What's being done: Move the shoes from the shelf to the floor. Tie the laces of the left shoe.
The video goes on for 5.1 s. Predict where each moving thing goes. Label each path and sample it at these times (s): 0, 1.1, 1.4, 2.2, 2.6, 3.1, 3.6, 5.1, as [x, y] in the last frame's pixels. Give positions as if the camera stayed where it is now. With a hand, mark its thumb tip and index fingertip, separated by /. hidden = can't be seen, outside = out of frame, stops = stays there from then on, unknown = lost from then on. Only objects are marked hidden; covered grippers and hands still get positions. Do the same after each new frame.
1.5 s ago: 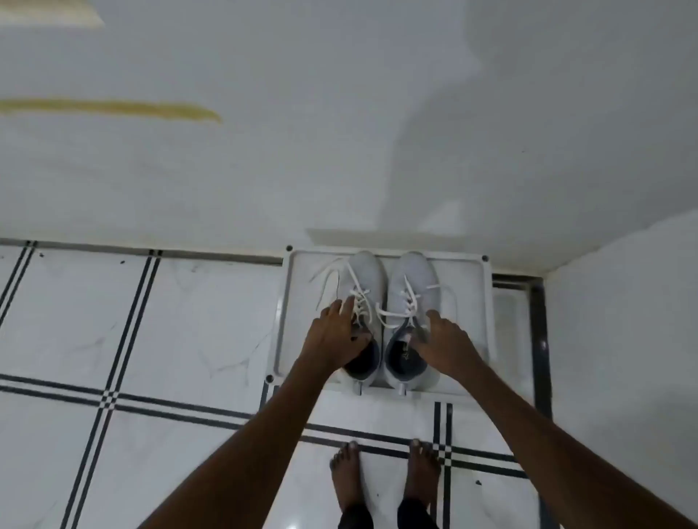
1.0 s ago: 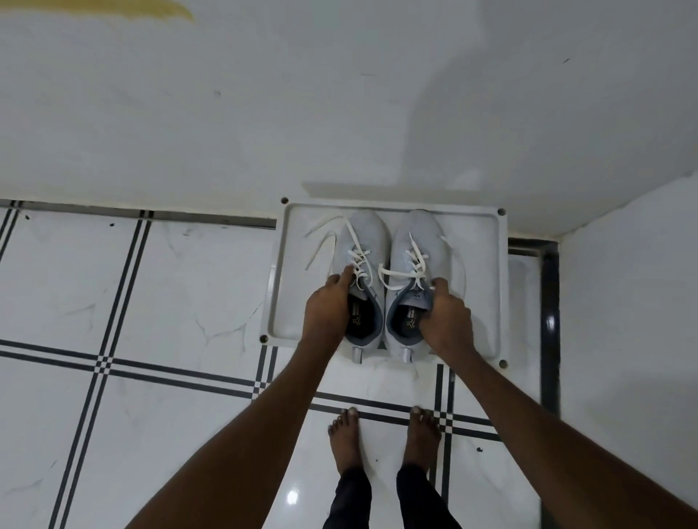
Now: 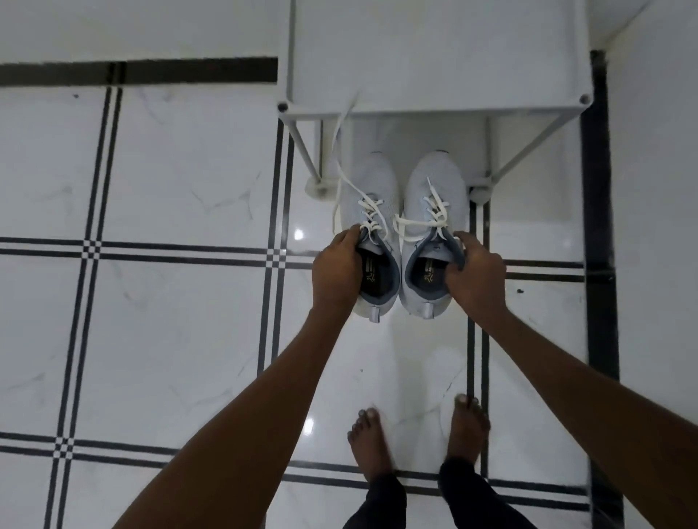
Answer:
grey sneaker with white laces: [371, 235] [366, 252] [354, 256] [330, 266] [330, 267] [325, 265] [326, 263] [323, 273]
grey sneaker with white laces: [432, 233] [400, 254] [397, 259] [388, 265] stops
left hand: [347, 251]/[358, 227] [360, 264]/[348, 247] [342, 264]/[337, 259] [319, 271]/[311, 272] [318, 258]/[312, 257] [307, 246]/[296, 238] [316, 267]/[308, 254] [316, 241]/[317, 239]
right hand: [460, 266]/[454, 240] [406, 248]/[423, 239] [386, 240]/[394, 231] [370, 234]/[368, 238] [342, 263]/[334, 260] [339, 262]/[339, 263] [336, 260]/[336, 261] [319, 219]/[317, 226]

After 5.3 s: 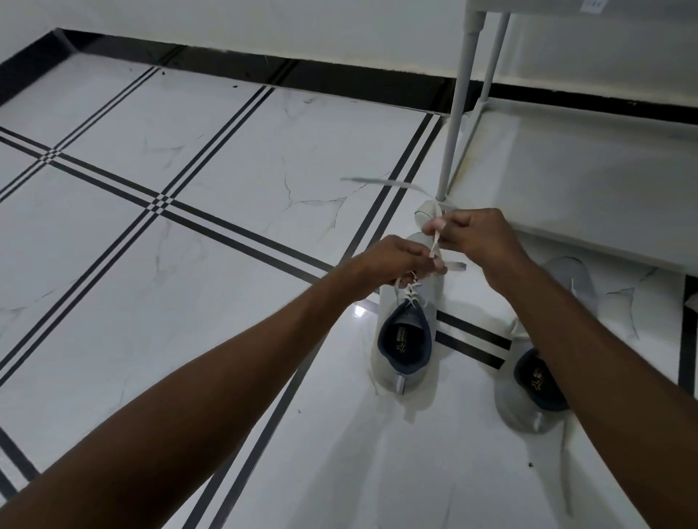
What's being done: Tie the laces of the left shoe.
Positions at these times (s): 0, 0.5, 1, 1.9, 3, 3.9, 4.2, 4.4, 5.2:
left hand: [434, 267]/[438, 273] [407, 255]/[412, 250] [390, 265]/[383, 270] [358, 305]/[371, 316] [397, 271]/[406, 273] [421, 280]/[423, 291] [421, 285]/[421, 295] [401, 291]/[404, 286] [373, 310]/[370, 307]
right hand: [435, 220]/[426, 227] [421, 260]/[409, 267] [479, 261]/[470, 262] [434, 311]/[431, 309] [427, 286]/[423, 290] [423, 283]/[415, 275] [422, 298]/[426, 286] [422, 296]/[419, 290] [447, 295]/[443, 295]

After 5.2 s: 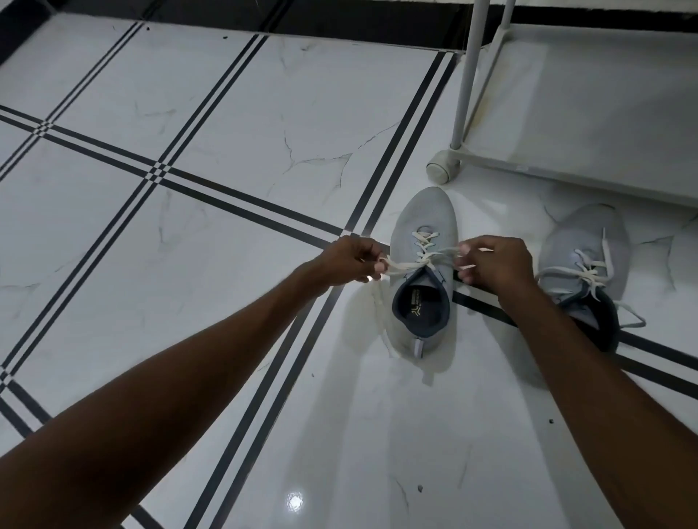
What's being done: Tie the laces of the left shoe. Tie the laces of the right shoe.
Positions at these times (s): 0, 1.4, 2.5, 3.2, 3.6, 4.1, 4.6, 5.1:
grey sneaker with white laces: [423, 270] [432, 271] [540, 263] stops
grey sneaker with white laces: [581, 286] [581, 286] [590, 297] [595, 303] [590, 306] [589, 310] [600, 309] [603, 306]
left hand: [385, 271]/[381, 269] [381, 304]/[381, 316] [561, 290]/[575, 270] [525, 273]/[515, 267] [551, 295]/[552, 290] [544, 272]/[506, 303] [601, 255]/[610, 266] [617, 230]/[601, 256]
right hand: [463, 252]/[460, 252] [458, 251]/[455, 242] [603, 293]/[608, 290] [631, 298]/[654, 315] [626, 320]/[627, 321] [666, 298]/[667, 326] [660, 231]/[641, 235] [616, 261]/[604, 274]

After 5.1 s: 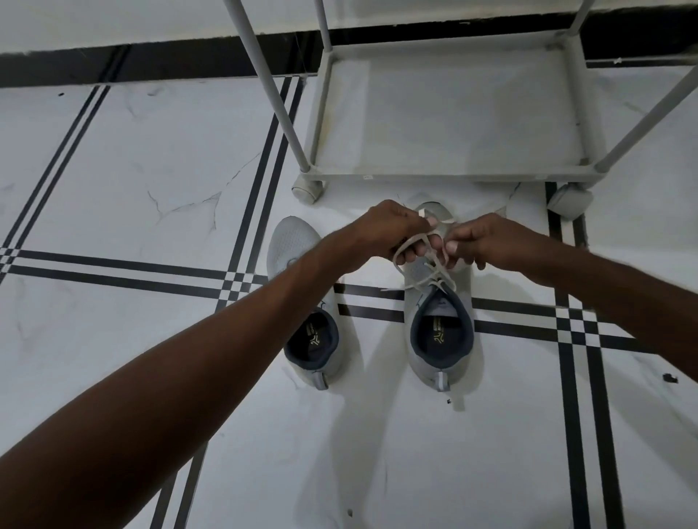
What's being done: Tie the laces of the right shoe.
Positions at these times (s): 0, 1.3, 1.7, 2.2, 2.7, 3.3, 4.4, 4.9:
left hand: [434, 223]/[432, 247] [381, 277]/[385, 292] [424, 292]/[423, 286] [390, 297]/[397, 301] [374, 311]/[378, 317] [438, 250]/[437, 260] [439, 266]/[447, 275] [446, 277]/[440, 272]
right hand: [446, 248]/[441, 262] [508, 246]/[496, 242] [460, 288]/[447, 279] [484, 309]/[474, 302] [485, 305]/[485, 305] [455, 275]/[448, 272] [449, 280]/[451, 267] [458, 279]/[441, 277]

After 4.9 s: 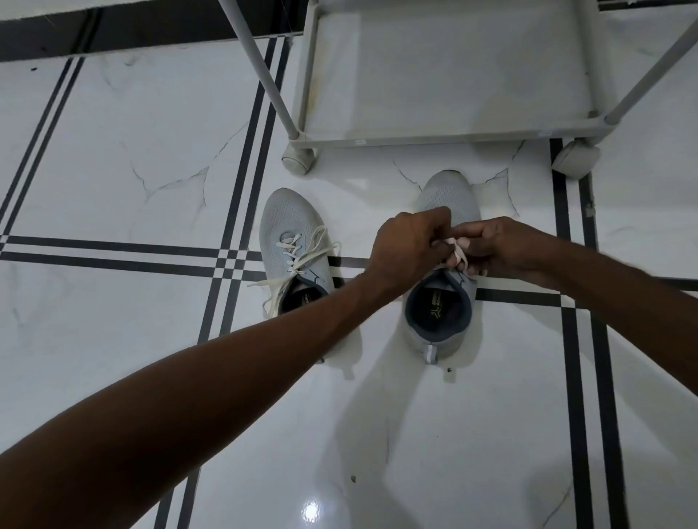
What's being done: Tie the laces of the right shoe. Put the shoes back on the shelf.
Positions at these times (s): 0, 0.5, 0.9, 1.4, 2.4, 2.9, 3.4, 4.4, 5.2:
grey sneaker with white laces: [297, 270] [297, 270] [297, 270] [297, 270] [297, 270] [341, 269] [358, 219] hidden hidden
grey sneaker with white laces: [442, 268] [437, 262] [436, 262] [436, 265] [430, 269] [411, 264] [472, 236] hidden outside
left hand: [444, 243]/[438, 238] [396, 276]/[398, 274] [412, 269]/[416, 265] [392, 276]/[402, 279] [337, 269]/[298, 217] [334, 299]/[312, 261] [351, 286]/[339, 248] unknown
right hand: [458, 244]/[439, 244] [478, 247]/[474, 250] [463, 224]/[461, 222] [467, 237]/[456, 229] [424, 269]/[458, 230] [415, 298]/[436, 258] [493, 281]/[504, 243] unknown

